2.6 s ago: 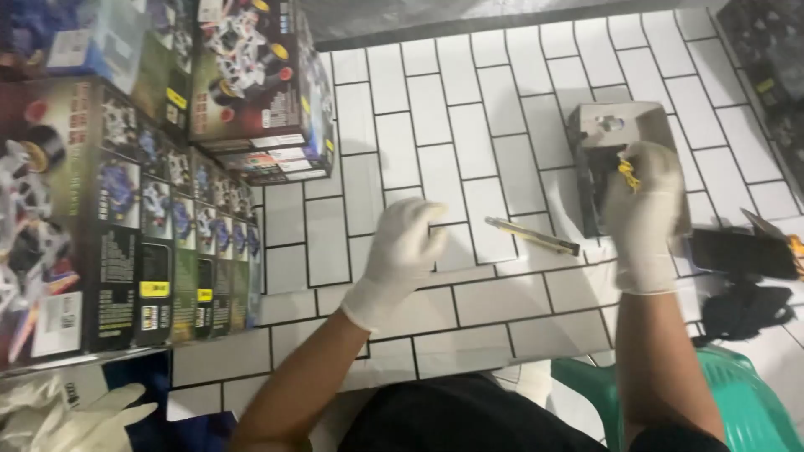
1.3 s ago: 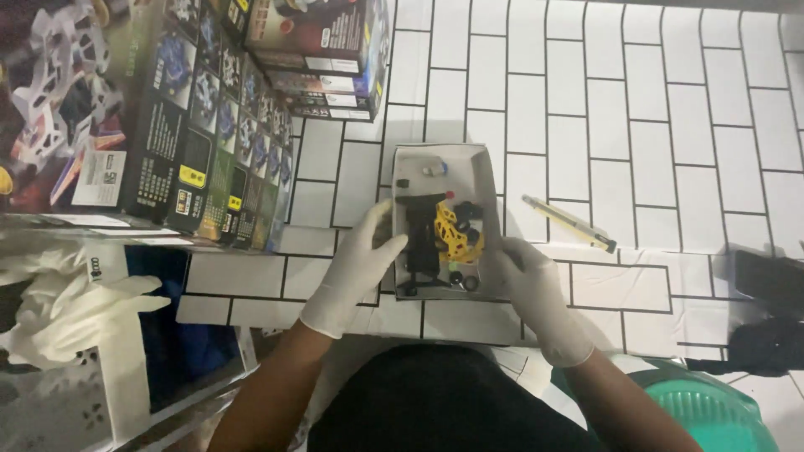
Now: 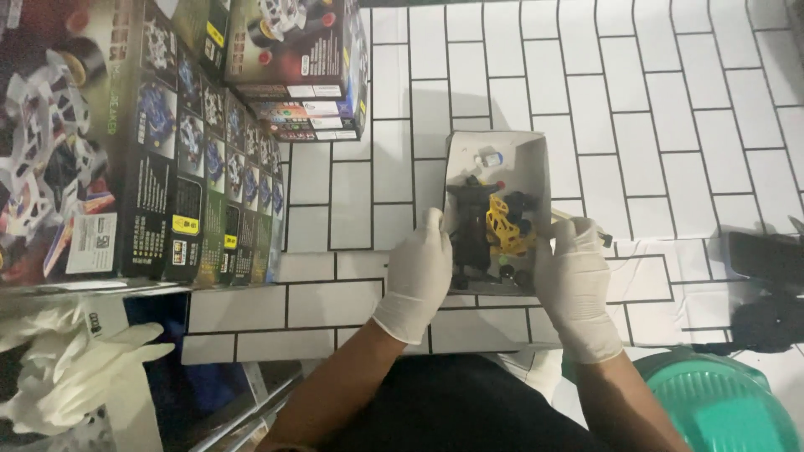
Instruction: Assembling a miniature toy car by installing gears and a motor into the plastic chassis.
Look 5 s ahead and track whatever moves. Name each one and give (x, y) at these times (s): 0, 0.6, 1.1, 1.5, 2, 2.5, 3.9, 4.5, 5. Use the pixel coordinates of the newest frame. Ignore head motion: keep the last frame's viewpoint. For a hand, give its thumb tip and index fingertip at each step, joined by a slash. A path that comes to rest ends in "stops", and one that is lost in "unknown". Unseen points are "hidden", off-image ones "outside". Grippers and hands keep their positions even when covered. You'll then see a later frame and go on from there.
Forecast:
grey cardboard tray with loose car parts: (498, 213) (519, 205) (379, 222) (395, 219) (440, 206) (440, 206) hidden hidden hidden
printed toy car box lid: hidden hidden (512, 208) (528, 191) (526, 149) (484, 171) (476, 197) (481, 205) (481, 196)
left hand: (441, 234)/(438, 220) (457, 224)/(454, 215) (334, 240)/(323, 226) (350, 231)/(338, 218) (475, 286)/(443, 213) (461, 236)/(456, 197) (416, 265)/(418, 260) (455, 289)/(454, 238) (501, 254)/(523, 238)
right hand: (545, 237)/(549, 237) (577, 232)/(579, 226) (422, 267)/(417, 243) (500, 256)/(489, 236) (604, 250)/(593, 206) (536, 228)/(525, 239) (494, 275)/(495, 266) (514, 295)/(542, 235) (510, 283)/(514, 281)

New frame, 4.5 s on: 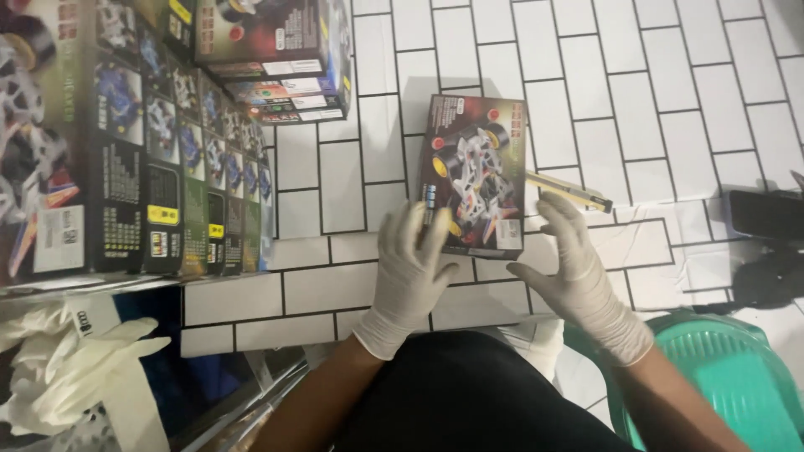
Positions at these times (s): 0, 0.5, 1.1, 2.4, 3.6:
printed toy car box lid: (475, 173) (474, 164) (470, 166) (472, 166) outside
left hand: (452, 263)/(448, 210) (498, 223)/(520, 205) (495, 228)/(515, 215) (470, 240)/(500, 222) (280, 99)/(181, 34)
right hand: (513, 265)/(539, 200) (509, 253)/(513, 251) (512, 253)/(512, 245) (499, 261)/(510, 226) (358, 61)/outside

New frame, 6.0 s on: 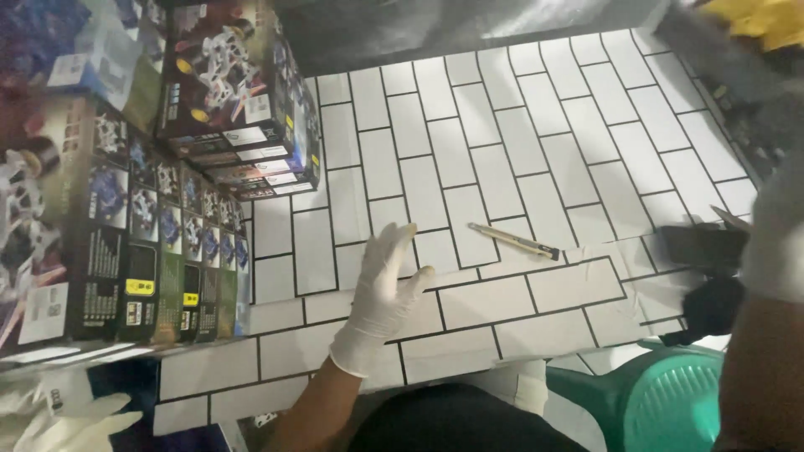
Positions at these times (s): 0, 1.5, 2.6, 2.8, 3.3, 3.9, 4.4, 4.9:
grey cardboard tray with sticker sheet: (741, 44) (382, 281) (372, 285) stops
yellow toy car body shell: (760, 19) (396, 256) (384, 279) (390, 288) (386, 279) (377, 260) (358, 254) (352, 259)
black toy car chassis: hidden (389, 237) (374, 262) (373, 274) (367, 263) (375, 281) (339, 255) (337, 256)
left hand: (435, 271)/(411, 228) (404, 286)/(385, 261) (401, 316)/(378, 271) (404, 316)/(380, 276) (397, 302)/(383, 268) (376, 272)/(335, 236) (374, 262)/(355, 242) (365, 268)/(343, 238)
right hand: (741, 148)/(751, 146) (427, 318)/(428, 302) (415, 247)/(407, 231) (365, 252)/(367, 237) (390, 251)/(379, 229) (448, 288)/(446, 275) (390, 310)/(393, 300) (390, 294)/(396, 277)

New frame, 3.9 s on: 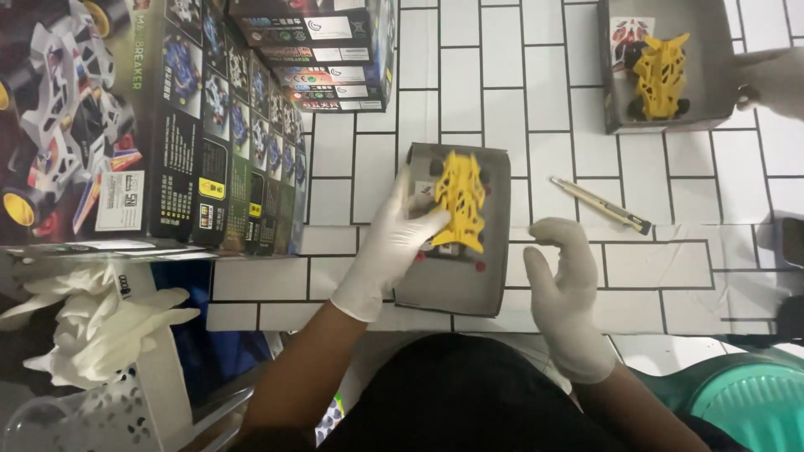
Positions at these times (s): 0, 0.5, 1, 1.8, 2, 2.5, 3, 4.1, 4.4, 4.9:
yellow toy car body shell: (460, 201) (431, 192) (422, 195) (409, 190) (422, 197) (414, 204) (421, 215) (433, 203) (427, 208) (419, 208)
black toy car chassis: (454, 223) (415, 188) (414, 188) (419, 202) (428, 203) (420, 205) (422, 203) (428, 196) (422, 203) (416, 189)
left hand: (461, 215)/(412, 166) (456, 202)/(432, 176) (447, 208)/(422, 169) (428, 188)/(412, 165) (444, 202)/(431, 174) (448, 194)/(437, 173) (454, 226)/(447, 217) (457, 214)/(451, 189) (454, 213)/(436, 169) (459, 209)/(447, 191)
right hand: (530, 246)/(534, 231) (454, 256)/(461, 247) (462, 240)/(476, 223) (478, 246)/(487, 220) (451, 239)/(457, 220) (455, 250)/(466, 218) (451, 265)/(464, 243) (457, 251)/(471, 244) (460, 249)/(469, 239) (450, 257)/(457, 229)

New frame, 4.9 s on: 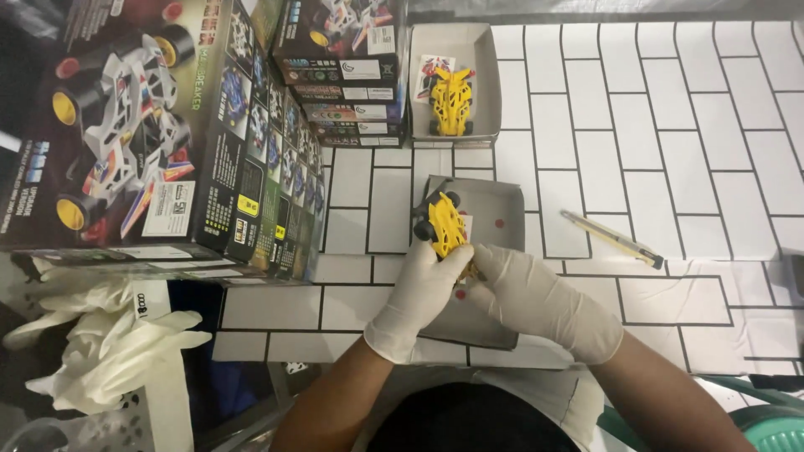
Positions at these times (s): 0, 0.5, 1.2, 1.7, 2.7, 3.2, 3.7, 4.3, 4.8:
yellow toy car body shell: (450, 232) (448, 235) (483, 267) (511, 300) stops
black toy car chassis: (433, 223) (431, 222) (456, 256) (438, 255) (478, 281) (466, 292) (463, 290) (452, 315) (452, 315)
small black toy wheel: hidden hidden hidden (460, 223) (504, 248) (517, 260) (530, 273) (519, 262) (510, 240)
black toy wheel with metal axle: hidden hidden hidden (409, 224) (450, 250) hidden hidden hidden hidden
left hand: (477, 242)/(464, 226) (478, 246)/(466, 232) (469, 212)/(476, 217) (444, 239)/(451, 230) (489, 254)/(472, 237) (437, 256)/(443, 253) (463, 270)/(421, 228) (502, 276)/(510, 261) (502, 254)/(506, 239)
right hand: (466, 290)/(472, 263) (482, 280)/(481, 273) (463, 309)/(479, 259) (507, 283)/(527, 238) (517, 277)/(528, 243) (528, 260)/(513, 265) (524, 271)/(506, 254) (506, 281)/(495, 263) (510, 253)/(503, 241)

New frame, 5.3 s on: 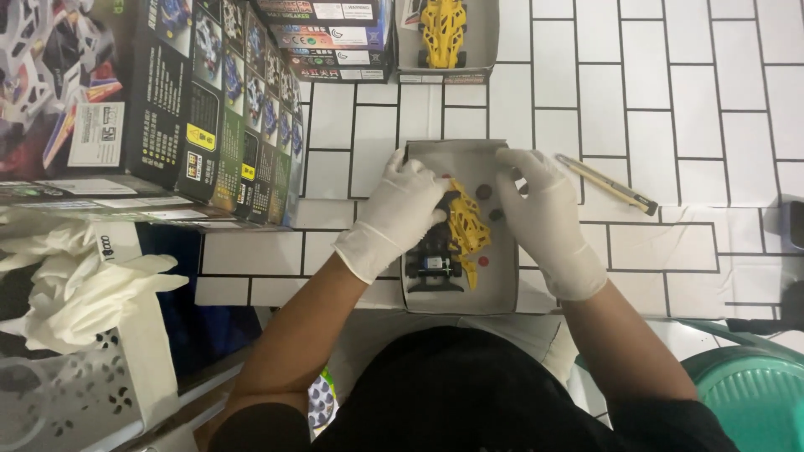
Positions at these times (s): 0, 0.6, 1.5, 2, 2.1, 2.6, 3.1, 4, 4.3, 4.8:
black toy car chassis: (433, 245) (484, 195) (455, 259) stops
black toy wheel with metal axle: hidden hidden (561, 224) (493, 209) (494, 207) (497, 194) (489, 195) (473, 181) (477, 169) hidden
left hand: (445, 220)/(441, 191) (452, 174)/(441, 155) (442, 189)/(439, 149) (488, 225)/(476, 235) (470, 226)/(460, 235) (480, 209)/(501, 160) (481, 213)/(492, 184) (473, 203)/(468, 176) (472, 189)/(483, 155) (433, 225)/(423, 206)
right hand: (504, 179)/(499, 160) (443, 307)/(436, 275) (560, 222)/(548, 212) (480, 196)/(478, 200) (535, 166)/(529, 177) (497, 202)/(486, 183) (471, 207)/(467, 198) (468, 194)/(466, 193) (475, 177)/(470, 165) (479, 196)/(472, 176)

